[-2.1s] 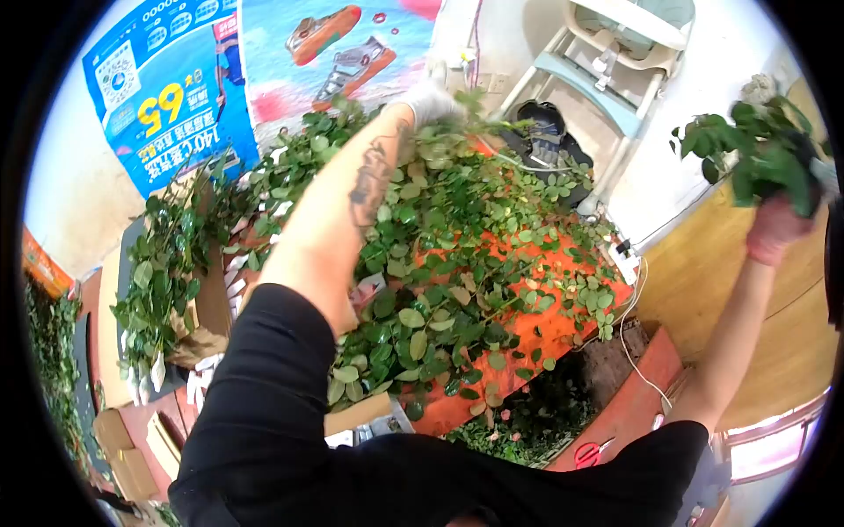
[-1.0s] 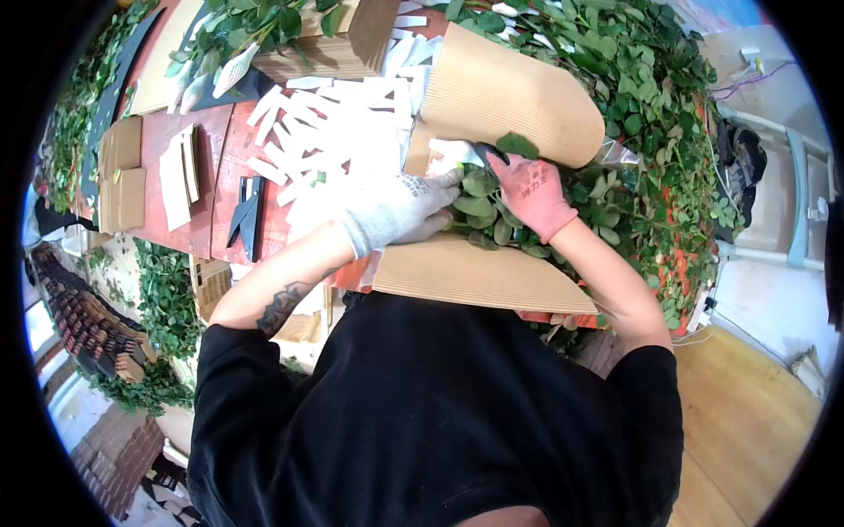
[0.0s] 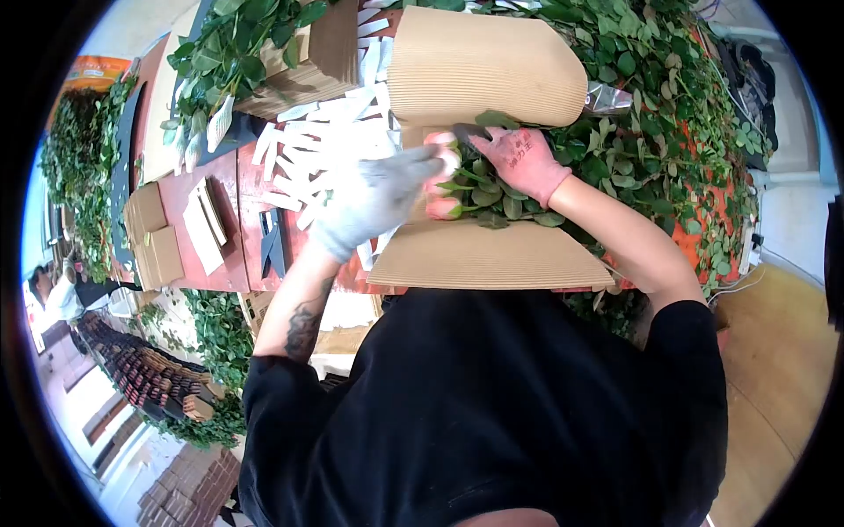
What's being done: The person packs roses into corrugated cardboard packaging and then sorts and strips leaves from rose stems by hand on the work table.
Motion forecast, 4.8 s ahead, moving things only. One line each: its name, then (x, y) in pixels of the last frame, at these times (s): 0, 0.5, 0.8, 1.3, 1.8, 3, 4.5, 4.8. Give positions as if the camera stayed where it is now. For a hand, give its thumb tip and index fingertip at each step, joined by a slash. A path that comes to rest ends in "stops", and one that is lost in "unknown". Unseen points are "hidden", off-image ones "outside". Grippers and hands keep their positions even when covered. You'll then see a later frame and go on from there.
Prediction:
pink rose with leafy stem: (494, 137) (485, 144) (509, 153) stops
left hand: (406, 179)/(429, 158) (440, 175)/(454, 147) (444, 173)/(454, 147) (442, 178)/(451, 146) (444, 177)/(451, 148) (445, 177)/(450, 148) (437, 182)/(443, 151) (439, 181)/(447, 151)
right hand: (495, 150)/(473, 135) (506, 162)/(495, 148) (650, 25)/(646, 15) outside unknown

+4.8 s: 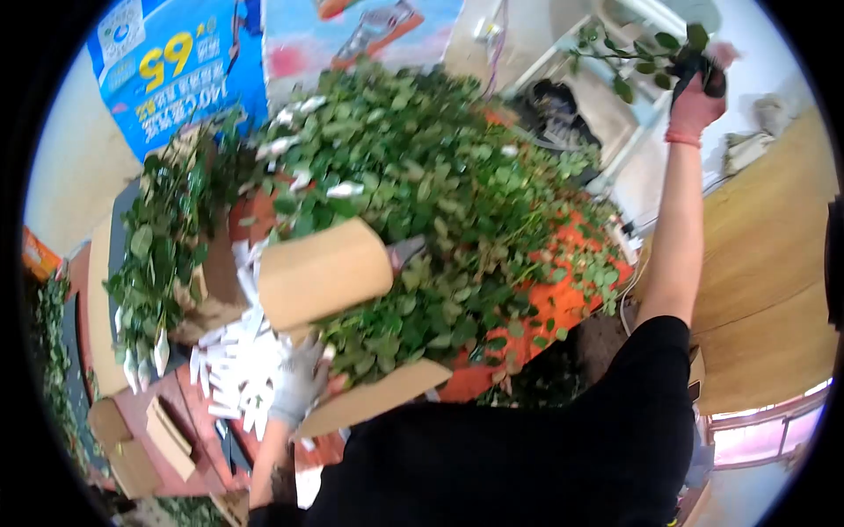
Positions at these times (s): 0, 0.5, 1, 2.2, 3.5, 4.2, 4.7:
pink rose with leafy stem: (666, 63) (611, 138) (624, 173) hidden hidden hidden hidden
pink rose with leafy stem: hidden hidden hidden (333, 186) (321, 188) (543, 66) (363, 309)
white foam net sleeve: hidden hidden hidden (276, 187) (284, 190) (232, 373) hidden
left hand: (324, 364)/(321, 341) (383, 194)/(385, 177) (371, 149)/(367, 142) (275, 183)/(267, 163) (270, 198)/(272, 185) (236, 372)/(228, 352) (340, 373)/(325, 342)
right hand: (694, 68)/(702, 60) (628, 142)/(632, 121) (641, 177)/(647, 162) (395, 196)/(389, 195) (320, 203)/(311, 178) (547, 79)/(547, 74) (360, 329)/(342, 326)

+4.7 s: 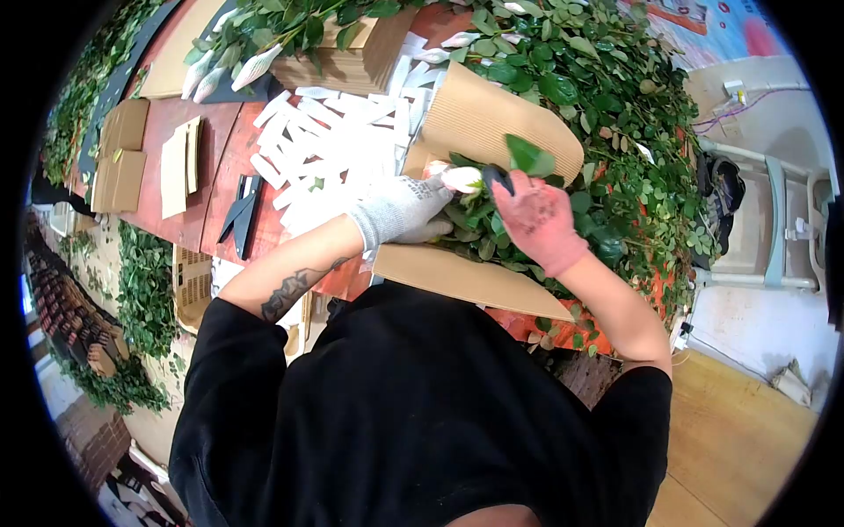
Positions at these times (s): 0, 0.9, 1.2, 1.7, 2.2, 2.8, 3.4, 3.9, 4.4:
pink rose with leafy stem: (514, 188) (487, 180) (485, 179) (485, 178) (485, 178) (485, 178) (485, 178) hidden hidden
curved corrugated cardboard sheet: (501, 125) (501, 125) (501, 125) (501, 125) (501, 125) (501, 125) (559, 110) (455, 202) (449, 208)
left hand: (445, 226)/(452, 185) (440, 233)/(448, 197) (423, 173)/(442, 166) (418, 192)/(446, 193) (402, 203)/(431, 206) (415, 217)/(424, 211) (413, 161)/(404, 71) (355, 236)/(363, 218) (180, 192)/(143, 192)
right hand: (507, 205)/(495, 187) (475, 187)/(468, 176) (482, 197)/(470, 177) (458, 216)/(465, 201) (456, 237)/(461, 225) (467, 233)/(470, 218) (638, 175)/(623, 147) (424, 238)/(403, 210) (418, 238)/(394, 213)

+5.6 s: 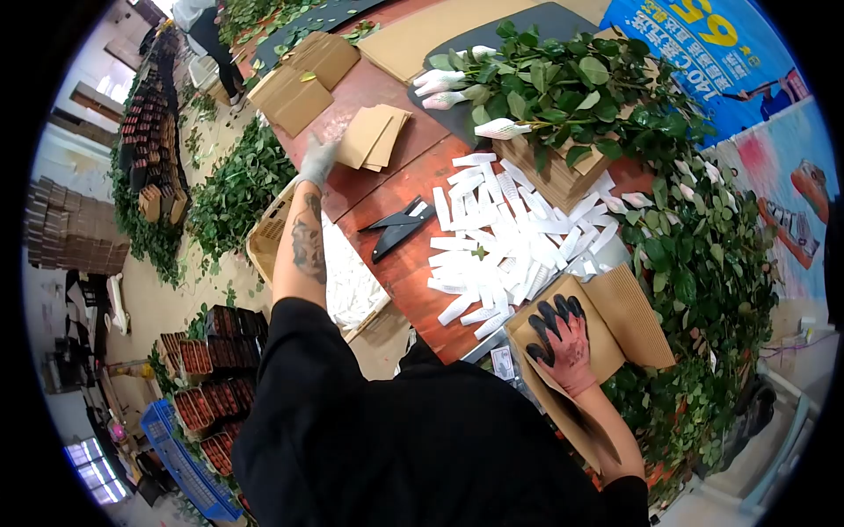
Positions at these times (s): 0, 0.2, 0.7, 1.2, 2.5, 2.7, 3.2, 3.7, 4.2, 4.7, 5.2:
curved corrugated cardboard sheet: (567, 340) (566, 350) (581, 344) (569, 341) (571, 346) (572, 349) (576, 345) (577, 356) stops
small cardboard spacer: (295, 103) (374, 114) (581, 368) (595, 365) (598, 371) (594, 371) (593, 369) (578, 342) stops
large corrugated cardboard wrapper: (564, 415) (564, 415) (564, 415) (566, 411) (561, 400) (562, 401) (562, 401) (559, 399) (553, 398) (548, 390) (548, 390)
bunch of leafy roses with netted buds: hidden hidden hidden hidden hidden hidden hidden hidden (669, 243) (687, 230) (658, 252)
left hand: (337, 136)/(308, 130) (386, 169)/(395, 165) (551, 370)/(547, 363) (531, 392)/(543, 376) (532, 388)/(537, 371) (536, 386)/(542, 368) (537, 382)/(539, 374) (543, 384)/(539, 376) (543, 384)/(550, 368) (700, 253)/(687, 235) (631, 232)/(627, 223)
right hand: (535, 358)/(539, 324) (531, 355)/(548, 315) (576, 381)/(589, 352) (604, 359)/(600, 351) (584, 346)/(582, 356) (580, 347)/(581, 355) (580, 347)/(592, 350) (695, 352)/(696, 337) (670, 263)/(678, 239) (725, 265)/(729, 256) (704, 227)/(702, 217)

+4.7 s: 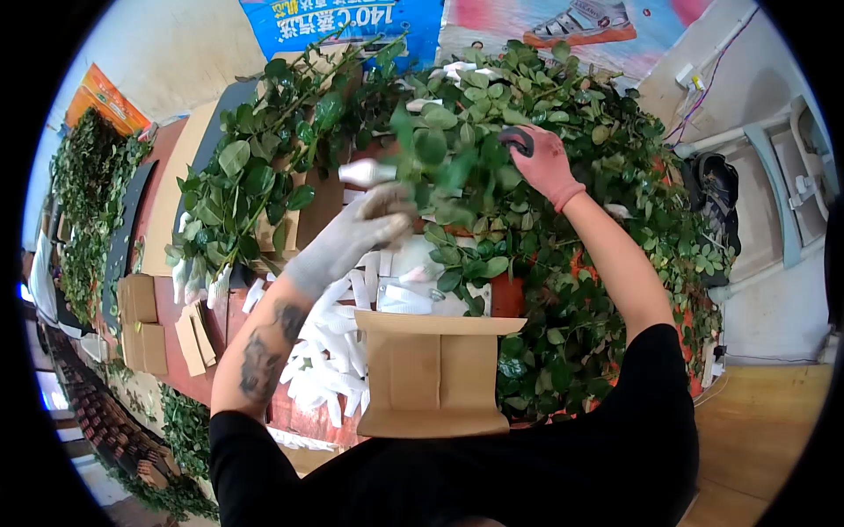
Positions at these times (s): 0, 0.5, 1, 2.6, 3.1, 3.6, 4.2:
bunch of leafy roses with netted buds: (435, 169) (445, 206) (462, 195) hidden hidden (506, 81) (540, 131)
left hand: (406, 220)/(407, 197) (399, 223)/(393, 217) (405, 218)/(402, 210) unknown
right hand: (511, 149)/(509, 135) (458, 140)/(450, 134) (480, 116)/(471, 111) unknown

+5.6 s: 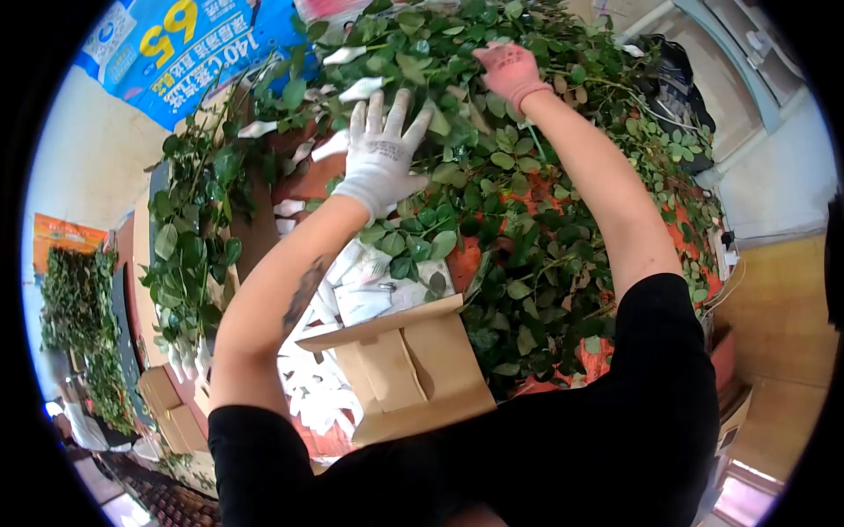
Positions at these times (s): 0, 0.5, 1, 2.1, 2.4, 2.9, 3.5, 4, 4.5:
long-stemmed rose with netted bud: (429, 82) (427, 111) (540, 38) (407, 73) stops
small bunch of netted pink roses: hidden (422, 197) (426, 218) (390, 238) (392, 199) (425, 92) (549, 32) (694, 21) (528, 110)
left hand: (420, 170)/(423, 105) (358, 166)/(360, 146) (396, 241)/(388, 217) (315, 250)/(350, 228) (313, 196)/(343, 206) (297, 94)/(341, 95) (371, 180)/(365, 170) (374, 210)/(368, 164) (370, 199)/(378, 172)
right hand: (485, 63)/(477, 56) (488, 120)/(472, 95) (558, 36)/(549, 11) (472, 210)/(446, 183) (493, 170)/(473, 134) (428, 107)/(426, 54) (558, 23)/outside unknown

